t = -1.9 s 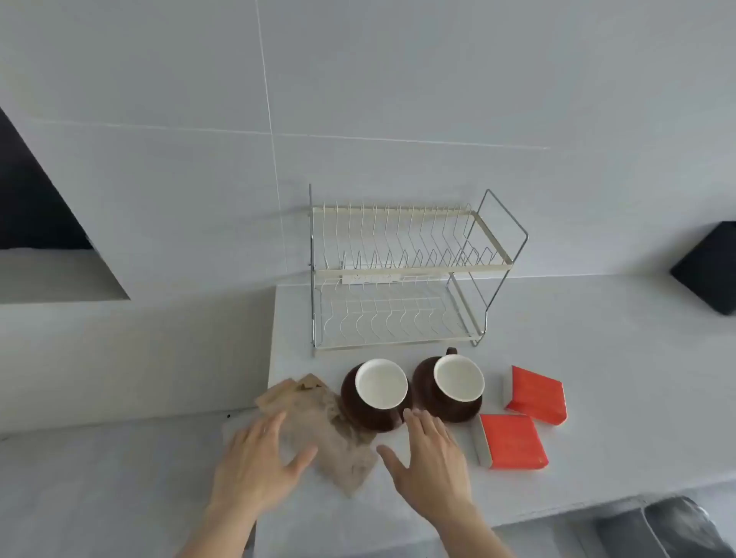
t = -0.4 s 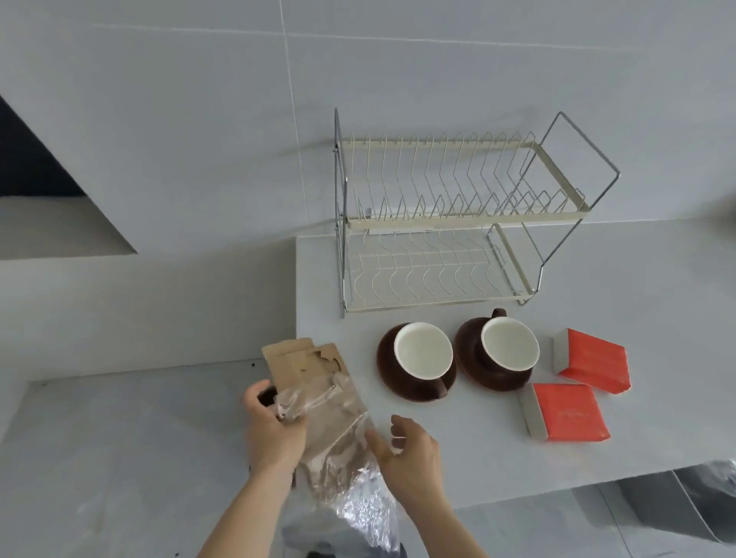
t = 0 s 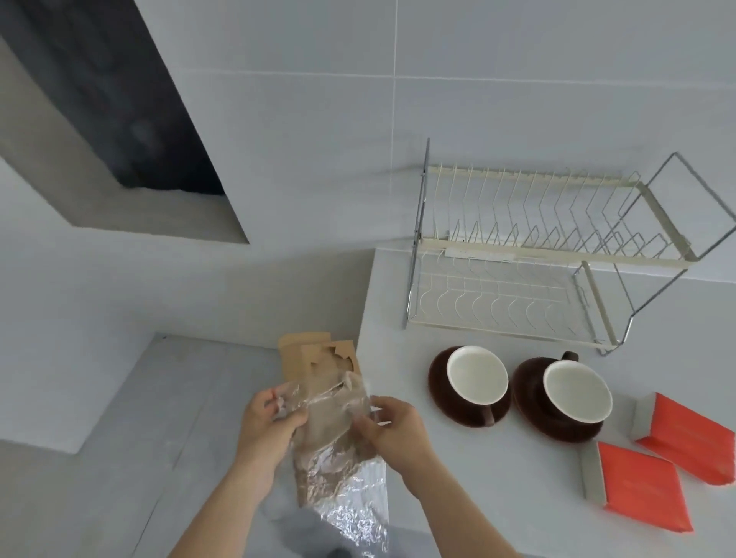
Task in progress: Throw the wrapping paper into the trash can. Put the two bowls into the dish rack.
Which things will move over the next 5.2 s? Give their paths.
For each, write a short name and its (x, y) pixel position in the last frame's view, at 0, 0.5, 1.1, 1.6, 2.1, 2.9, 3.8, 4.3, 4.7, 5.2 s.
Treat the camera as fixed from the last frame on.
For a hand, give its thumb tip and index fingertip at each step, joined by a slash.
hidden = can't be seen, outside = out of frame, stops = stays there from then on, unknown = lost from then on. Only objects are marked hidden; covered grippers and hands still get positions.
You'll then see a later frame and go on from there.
brown wrapping paper with clear plastic: (327, 423) (272, 418) (290, 412) (325, 430) (333, 438) (321, 424) (316, 424) (316, 424) hidden hidden
left hand: (308, 414)/(291, 395) (245, 409)/(235, 399) (271, 417)/(265, 401) (311, 440)/(315, 423) (326, 427)/(324, 419) (334, 440)/(335, 425) (276, 379)/(275, 362) (302, 333)/(302, 310) (399, 331)/(393, 302) (451, 363)/(427, 340)
right hand: (347, 417)/(356, 410) (305, 419)/(305, 404) (310, 418)/(312, 413) (337, 430)/(353, 427) (340, 412)/(352, 402) (335, 417)/(338, 405) (295, 375)/(309, 355) (341, 328)/(358, 301) (448, 347)/(468, 322) (492, 371)/(503, 361)

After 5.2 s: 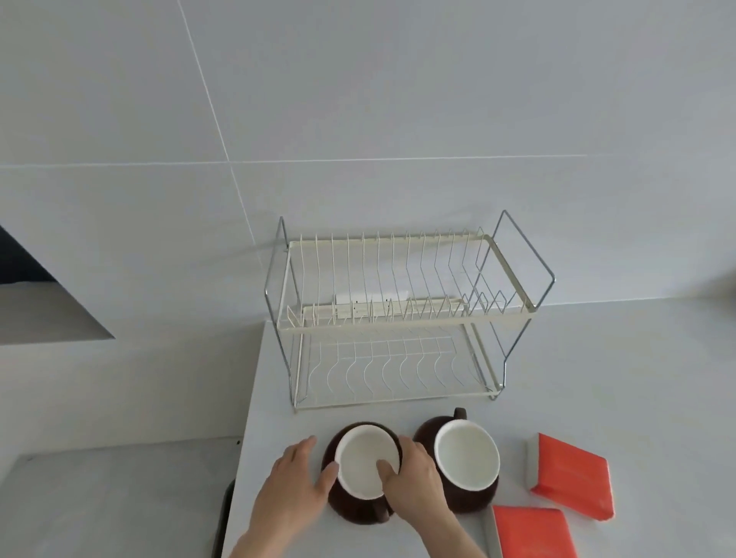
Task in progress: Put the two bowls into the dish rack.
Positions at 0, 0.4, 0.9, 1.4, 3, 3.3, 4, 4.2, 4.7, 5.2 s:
brown and white cup with saucer: (365, 468) (365, 468) (355, 470) (352, 468) (356, 335) (352, 322) stops
left hand: (335, 459)/(313, 431) (347, 465)/(318, 447) (333, 469)/(322, 468) (328, 470)/(326, 485) (334, 330)/(333, 347) (336, 310)/(328, 330) (332, 313)/(330, 332) (328, 318)/(324, 332) (328, 325)/(327, 300) (327, 331)/(327, 294)
right hand: (381, 456)/(395, 437) (388, 447)/(402, 424) (382, 450)/(389, 441) (379, 453)/(394, 464) (376, 323)/(390, 341) (372, 313)/(382, 329) (371, 318)/(380, 329) (372, 317)/(380, 327) (367, 310)/(392, 305) (366, 310)/(390, 288)

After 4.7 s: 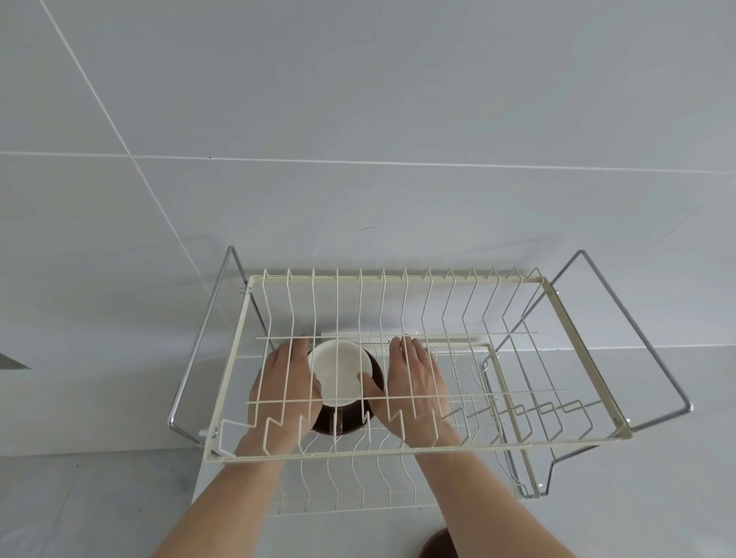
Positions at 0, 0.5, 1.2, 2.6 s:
brown and white cup with saucer: (438, 548) (438, 548) (438, 548) outside
left hand: (306, 387)/(306, 348) (304, 394)/(306, 339) (344, 456)/(326, 396) outside
right hand: (361, 371)/(397, 357) (360, 372)/(395, 335) (393, 451)/(421, 394) outside

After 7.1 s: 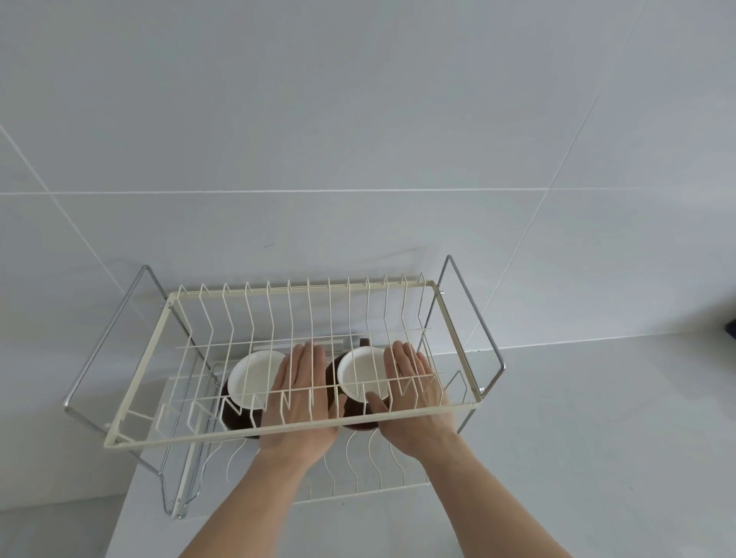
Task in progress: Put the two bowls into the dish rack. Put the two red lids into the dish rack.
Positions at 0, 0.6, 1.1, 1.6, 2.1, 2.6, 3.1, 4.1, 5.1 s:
red and white box-shaped lid: hidden outside outside outside outside outside outside (347, 399) (240, 333)
red and white box-shaped lid: hidden outside outside outside outside outside outside (576, 418) (356, 325)
left hand: (332, 394)/(313, 355) (328, 505)/(290, 437) outside outside outside outside outside (443, 552)/(373, 356) (238, 368)/(237, 284)
right hand: (376, 390)/(396, 359) (364, 514)/(401, 437) outside outside outside/(535, 548) outside/(530, 546) outside/(535, 514) (577, 474)/(574, 372) (360, 358)/(350, 282)

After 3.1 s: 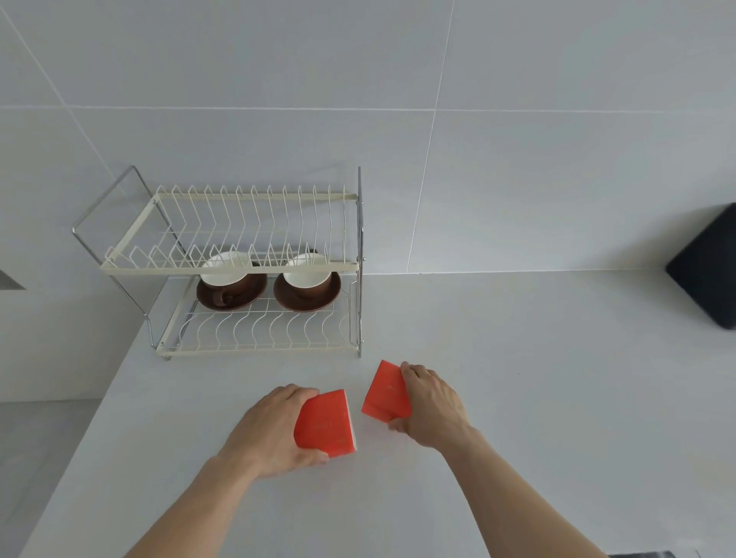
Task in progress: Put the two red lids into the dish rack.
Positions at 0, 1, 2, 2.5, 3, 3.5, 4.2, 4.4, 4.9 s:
red and white box-shaped lid: (322, 425) (239, 231) (200, 219) (211, 233) (208, 231) (206, 229) (206, 226) (205, 225) (199, 222)
red and white box-shaped lid: (391, 394) (359, 228) (272, 206) (276, 220) (280, 223) (282, 224) (282, 222) (283, 222) (274, 218)
left hand: (332, 459)/(321, 387) (237, 260)/(226, 177) (182, 222)/(190, 176) (199, 236)/(205, 189) (198, 233)/(206, 196) stops
right hand: (388, 420)/(405, 357) (354, 259)/(370, 206) (272, 228)/(272, 178) (279, 236)/(274, 194) (287, 237)/(285, 207) (296, 234)/(289, 210) (294, 233)/(288, 214) (296, 232)/(289, 212) (265, 228)/(279, 201)

